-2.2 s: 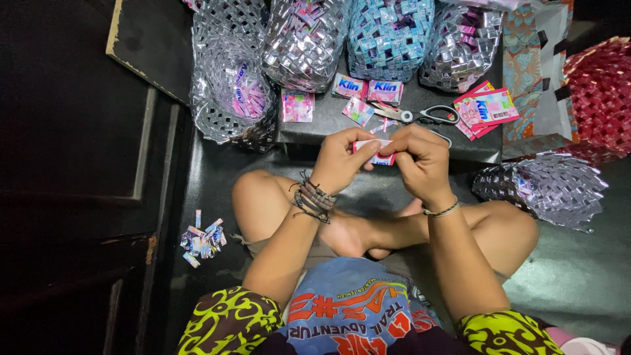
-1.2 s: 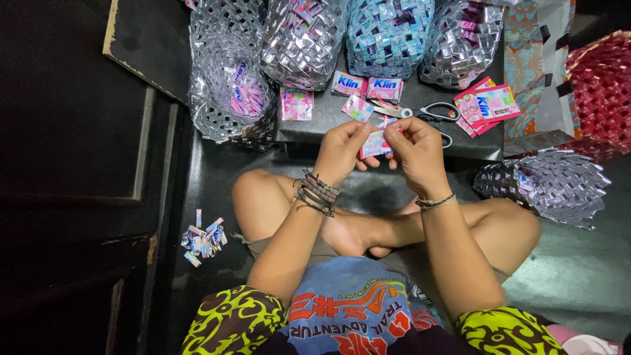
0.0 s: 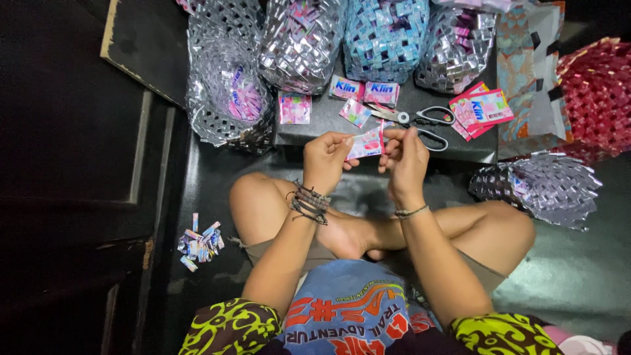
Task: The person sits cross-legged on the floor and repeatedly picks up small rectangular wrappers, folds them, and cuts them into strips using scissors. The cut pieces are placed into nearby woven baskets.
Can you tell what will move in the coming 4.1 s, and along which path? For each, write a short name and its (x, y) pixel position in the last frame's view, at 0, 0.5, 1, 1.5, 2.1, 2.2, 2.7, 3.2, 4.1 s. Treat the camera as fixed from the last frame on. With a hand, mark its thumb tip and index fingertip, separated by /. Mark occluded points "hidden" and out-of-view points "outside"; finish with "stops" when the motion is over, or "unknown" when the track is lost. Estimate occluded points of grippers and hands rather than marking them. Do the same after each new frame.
left hand: (349, 141)/(352, 138) (352, 145)/(354, 143) (367, 141)/(372, 145) (352, 139)/(363, 144) (369, 147)/(364, 137) (368, 148)/(362, 135) (364, 147)/(365, 143) (355, 148)/(364, 147) (359, 146)/(360, 157)
right hand: (414, 127)/(386, 135) (371, 140)/(371, 152) (380, 140)/(376, 152) (383, 137)/(368, 152) (366, 154)/(362, 139) (367, 152)/(363, 140) (370, 150)/(366, 141) (379, 153)/(372, 148) (383, 142)/(379, 145)

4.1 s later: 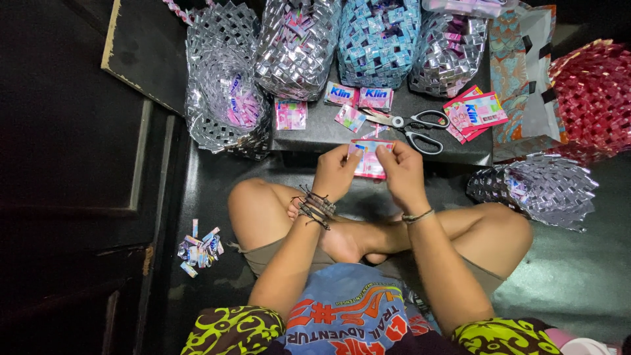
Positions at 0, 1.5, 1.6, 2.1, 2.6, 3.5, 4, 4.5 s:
pink Klin wrapper: (371, 159) (356, 123) (355, 121) (364, 127) (365, 128) (369, 133) (372, 133) (380, 132)
black and white scissors: (403, 123) (415, 169) (411, 177) (386, 177) (388, 177) (388, 175) (389, 170) (394, 165)
left hand: (357, 151)/(358, 162) (337, 123)/(339, 146) (335, 122)/(340, 145) (344, 128)/(348, 151) (345, 131)/(350, 153) (350, 134)/(354, 157) (353, 133)/(357, 155) (365, 130)/(364, 153)
right hand: (381, 146)/(377, 150) (408, 186)/(414, 161) (407, 198)/(409, 174) (384, 204)/(388, 175) (386, 199)/(388, 176) (386, 196)/(387, 176) (383, 194)/(386, 174) (389, 184)/(392, 170)

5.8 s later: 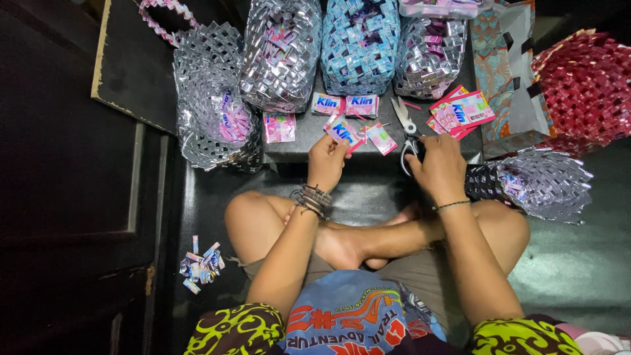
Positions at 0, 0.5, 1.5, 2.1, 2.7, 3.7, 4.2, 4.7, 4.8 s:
pink Klin wrapper: (344, 133) (354, 149) (361, 176) (360, 169) (364, 173) (359, 173) (361, 172) (357, 173) (354, 173)
left hand: (345, 142)/(346, 147) (357, 155)/(358, 177) (354, 167)/(358, 182) (354, 164)/(353, 178) (343, 164)/(344, 181) (350, 169)/(353, 177) (349, 172)/(349, 182) (346, 169)/(345, 177) (347, 168)/(344, 176)
right hand: (410, 159)/(423, 140) (370, 151)/(365, 164) (367, 162)/(361, 176) (351, 176)/(364, 183) (396, 168)/(374, 174) (354, 189)/(369, 189) (377, 166)/(377, 174) (369, 174)/(362, 159) (365, 174)/(360, 163)

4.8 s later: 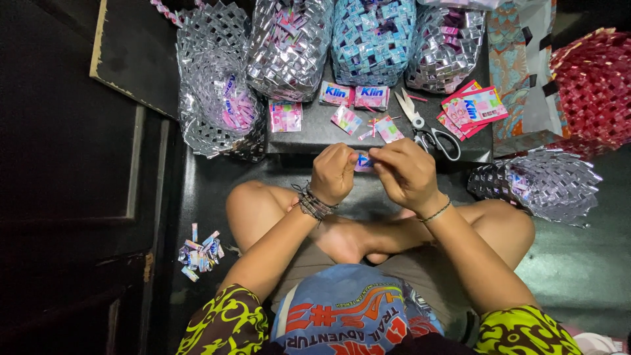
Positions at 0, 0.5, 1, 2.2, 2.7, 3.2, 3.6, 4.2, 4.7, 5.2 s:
pink Klin wrapper: (364, 162) (366, 163) (363, 158) (353, 148) (356, 153) (359, 157) (360, 157) (366, 145) stops
black and white scissors: (420, 126) (420, 126) (420, 126) (420, 132) (417, 168) (406, 171) (405, 171) (413, 161) (424, 138) (417, 126)
left hand: (356, 156)/(353, 165) (364, 153)/(357, 161) (351, 161)/(359, 161) (361, 147)/(367, 160) (368, 155)/(370, 163) (373, 161)/(370, 174) (375, 162)/(366, 179) (380, 147)/(375, 161) (370, 148)/(372, 158) (373, 157)/(377, 132)
right hand: (375, 162)/(371, 150) (365, 174)/(376, 173) (364, 162)/(360, 174) (428, 157)/(438, 128) (422, 196)/(415, 163) (415, 200)/(406, 169) (411, 199)/(404, 171) (420, 186)/(418, 162) (427, 162)/(440, 141) (390, 156)/(388, 137)

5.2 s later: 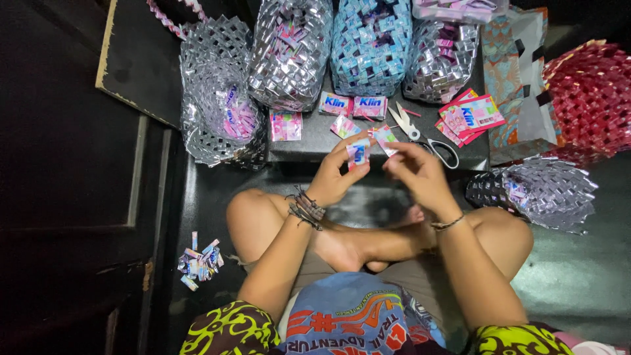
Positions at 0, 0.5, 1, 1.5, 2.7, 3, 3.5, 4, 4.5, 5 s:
black and white scissors: (416, 137) (416, 137) (416, 137) (414, 136) (400, 170) stops
left hand: (371, 165)/(374, 142) (373, 180)/(370, 164) (363, 154)/(370, 153) (364, 155)/(372, 160) (366, 155)/(367, 174) stops
right hand: (388, 165)/(385, 146) (399, 164)/(370, 155) (410, 158)/(406, 141) (421, 160)/(430, 133) (413, 198)/(405, 166) (409, 197)/(403, 167) (408, 196)/(402, 168) (407, 197)/(402, 167) (406, 195)/(401, 168) (411, 193)/(406, 169)

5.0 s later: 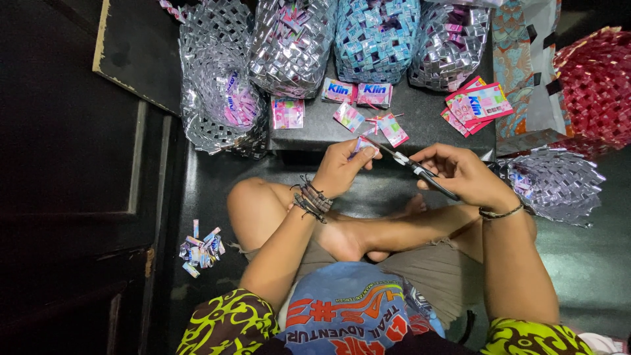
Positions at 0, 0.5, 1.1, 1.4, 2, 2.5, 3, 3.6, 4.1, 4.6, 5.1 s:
pink Klin wrapper: (365, 146) (355, 144) (366, 145) (362, 148) (365, 135) (359, 145) (352, 122) (344, 90) (342, 88) (346, 88) (351, 94)
black and white scissors: (406, 161) (431, 134) (424, 122) stops
left hand: (375, 147)/(373, 165) (361, 139)/(369, 145) (368, 149)/(379, 135) (366, 154)/(376, 140) (373, 166)/(368, 150) (359, 150)/(356, 150) (337, 118)/(334, 118) (349, 135)/(348, 127) (350, 135)/(348, 128) (352, 137)/(351, 130) (373, 149)/(369, 138)
right hand: (417, 186)/(412, 161) (431, 160)/(445, 137) (376, 157)/(377, 148) (372, 157)/(378, 144) (372, 140)/(365, 154) (376, 133)/(353, 154) (365, 126)/(364, 121) (356, 97)/(354, 90) (346, 97)/(355, 95) (352, 103)/(355, 94) (406, 153)/(407, 142)

